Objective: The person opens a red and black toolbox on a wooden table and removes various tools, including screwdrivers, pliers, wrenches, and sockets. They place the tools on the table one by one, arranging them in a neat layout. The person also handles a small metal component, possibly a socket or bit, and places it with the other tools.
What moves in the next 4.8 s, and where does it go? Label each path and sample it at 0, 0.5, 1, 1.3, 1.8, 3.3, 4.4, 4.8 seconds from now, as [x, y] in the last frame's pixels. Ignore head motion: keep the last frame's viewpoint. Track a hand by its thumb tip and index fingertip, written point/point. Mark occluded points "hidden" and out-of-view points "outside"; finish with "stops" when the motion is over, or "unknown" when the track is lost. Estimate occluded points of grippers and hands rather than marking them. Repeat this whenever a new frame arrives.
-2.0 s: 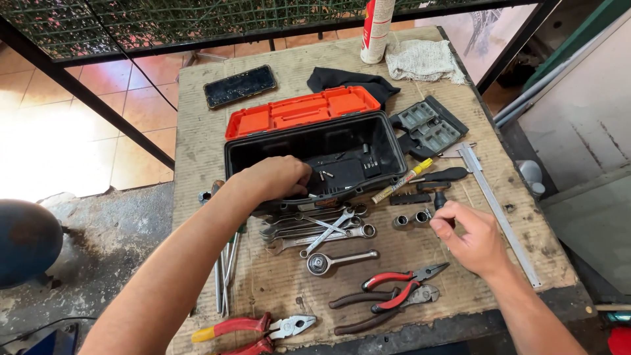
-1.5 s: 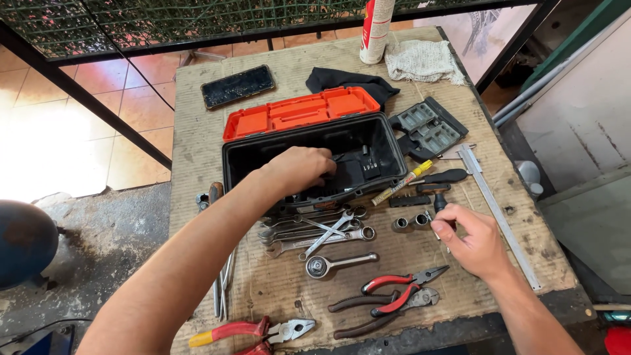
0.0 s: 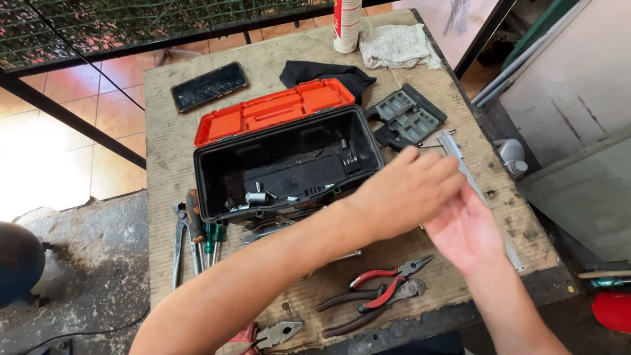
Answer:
large steel socket: [256, 198] [256, 198] [275, 184] [286, 176] [303, 163] [394, 242] stops
medium steel socket: hidden hidden hidden hidden hidden hidden [295, 153] [344, 179]
left hand: [443, 194]/[446, 189] [293, 172]/[290, 154] [258, 206]/[263, 184] [258, 194]/[265, 183] [301, 175]/[306, 164] [295, 190]/[301, 180] [301, 169]/[294, 139] [337, 187]/[327, 154]
right hand: [457, 180]/[443, 175] [440, 226]/[431, 209] [437, 225]/[432, 210] [408, 218]/[404, 208] [340, 202]/[328, 178] [355, 159]/[343, 152] [316, 156]/[301, 138] [355, 187]/[340, 174]

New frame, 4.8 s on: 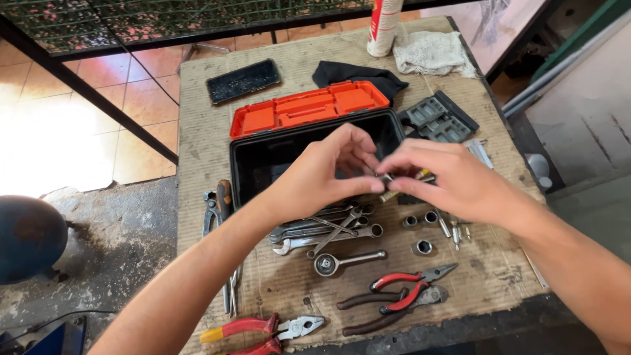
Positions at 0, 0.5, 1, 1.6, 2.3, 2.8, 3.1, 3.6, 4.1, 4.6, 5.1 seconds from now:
medium steel socket: [386, 179] [441, 249] stops
wide chrome socket: hidden hidden hidden [319, 182] [470, 232] [477, 272] stops
black plastic bit holder: hidden [322, 182] [322, 182] [322, 182] [322, 182] [322, 182] [322, 182] hidden hidden hidden [328, 155]
left hand: [378, 188]/[369, 154] [274, 195]/[274, 171] [280, 200]/[284, 195] [322, 182]/[328, 176] [339, 167]/[340, 167] [269, 192]/[275, 190] [272, 193]/[284, 201] [315, 191]/[318, 179] [319, 187]/[318, 156] [325, 178]/[323, 165] [330, 168]/[322, 153]
right hand: [393, 189]/[380, 175] [448, 262]/[436, 243] [459, 267]/[450, 236] [459, 247]/[453, 223] [457, 250]/[456, 223] [478, 290]/[472, 265] [479, 254]/[469, 227] [351, 148]/[352, 152] [349, 150]/[353, 155] [340, 174]/[341, 169] [339, 162]/[335, 158]

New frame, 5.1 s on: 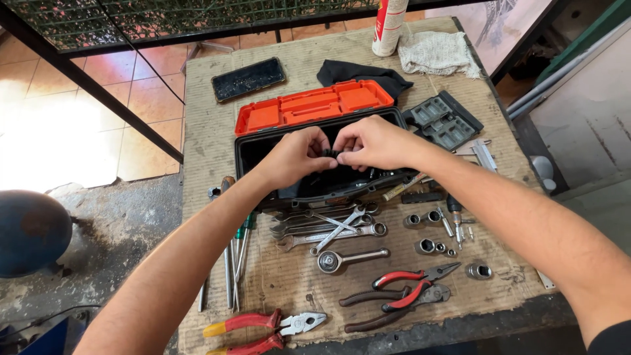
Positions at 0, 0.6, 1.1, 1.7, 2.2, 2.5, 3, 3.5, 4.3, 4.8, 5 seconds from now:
black plastic bit holder: [331, 154] [398, 123] [433, 97] [417, 97] stops
slim metal bit: hidden hidden hidden [354, 244] [433, 269] [456, 289] [462, 243] hidden hidden hidden hidden
left hand: [333, 167]/[326, 152] [320, 179]/[323, 172] [338, 180]/[336, 174] [353, 252]/[361, 240] [424, 274]/[427, 267] [444, 310]/[455, 291] [292, 215]/[288, 200] [249, 175]/[238, 156] [250, 191]/[235, 168] stops
right hand: [343, 160]/[338, 157] [393, 128]/[382, 121] [437, 100]/[435, 94] [427, 98]/[425, 96] [431, 283]/[426, 263] [457, 300]/[456, 286] [469, 251]/[463, 242] [470, 266]/[468, 246] [393, 198]/[385, 177] [358, 188]/[362, 162] [359, 185]/[364, 167]

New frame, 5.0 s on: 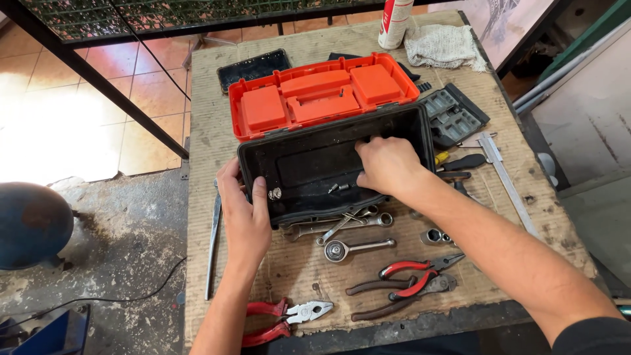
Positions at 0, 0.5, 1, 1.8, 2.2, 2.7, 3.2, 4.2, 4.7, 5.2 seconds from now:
black and yellow adapter: hidden hidden hidden hidden [511, 172] [458, 229] stops
right hand: [364, 175]/[369, 158] [379, 170]/[380, 164] [385, 168]/[386, 165] [369, 162]/[374, 174] [486, 154]/[496, 164] [457, 199]/[447, 195] [492, 199]/[478, 187] [390, 155]/[387, 160] [383, 171]/[377, 165] [369, 161]/[367, 155]

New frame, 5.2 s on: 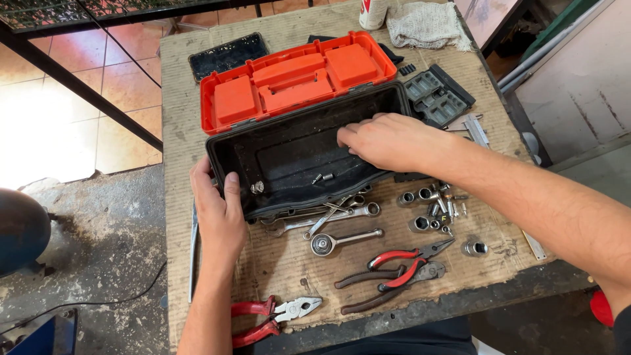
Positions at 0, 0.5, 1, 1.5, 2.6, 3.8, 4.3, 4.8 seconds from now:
black holder with screwdriver bits: hidden hidden [457, 129] [473, 209] [465, 197] stops
small silver bits: [323, 177] [323, 177] [323, 177] [323, 177] [323, 177] hidden hidden [324, 144]
left hand: [229, 176]/[212, 154] [230, 176]/[211, 154] [230, 176]/[213, 154] [229, 175]/[212, 153] [229, 176]/[211, 153] [229, 175]/[211, 151] [238, 166]/[222, 134] [257, 173]/[265, 173]
right hand: [351, 150]/[350, 143] [353, 151]/[350, 146] [447, 139]/[454, 128] [483, 211]/[460, 195] [373, 149]/[373, 155] [342, 172]/[325, 173] [321, 167]/[317, 173] [334, 150]/[325, 142]

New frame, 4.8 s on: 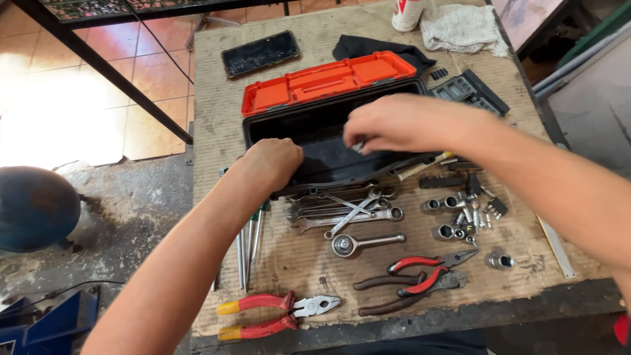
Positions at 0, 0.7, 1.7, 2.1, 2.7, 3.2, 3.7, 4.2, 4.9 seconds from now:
black and yellow adapter: [469, 228] [469, 228] [511, 203] [467, 204] [423, 217] [398, 217] [392, 219] [398, 207] [412, 195]
small silver bits: [358, 147] [503, 189] hidden hidden [504, 186] stops
left hand: [284, 170]/[291, 170] [290, 163]/[298, 161] [496, 212]/[482, 199] [461, 214]/[451, 216] [415, 236]/[396, 247] [396, 228]/[379, 240] [389, 228]/[372, 244] [393, 220]/[382, 230] [386, 211]/[381, 224]
right hand: [366, 153]/[358, 144] [507, 200]/[497, 186] [502, 220]/[507, 202] [461, 222]/[460, 202] [425, 229]/[425, 217] [392, 234]/[394, 219] [390, 230]/[390, 220] [397, 216]/[394, 203] [409, 204]/[408, 190]

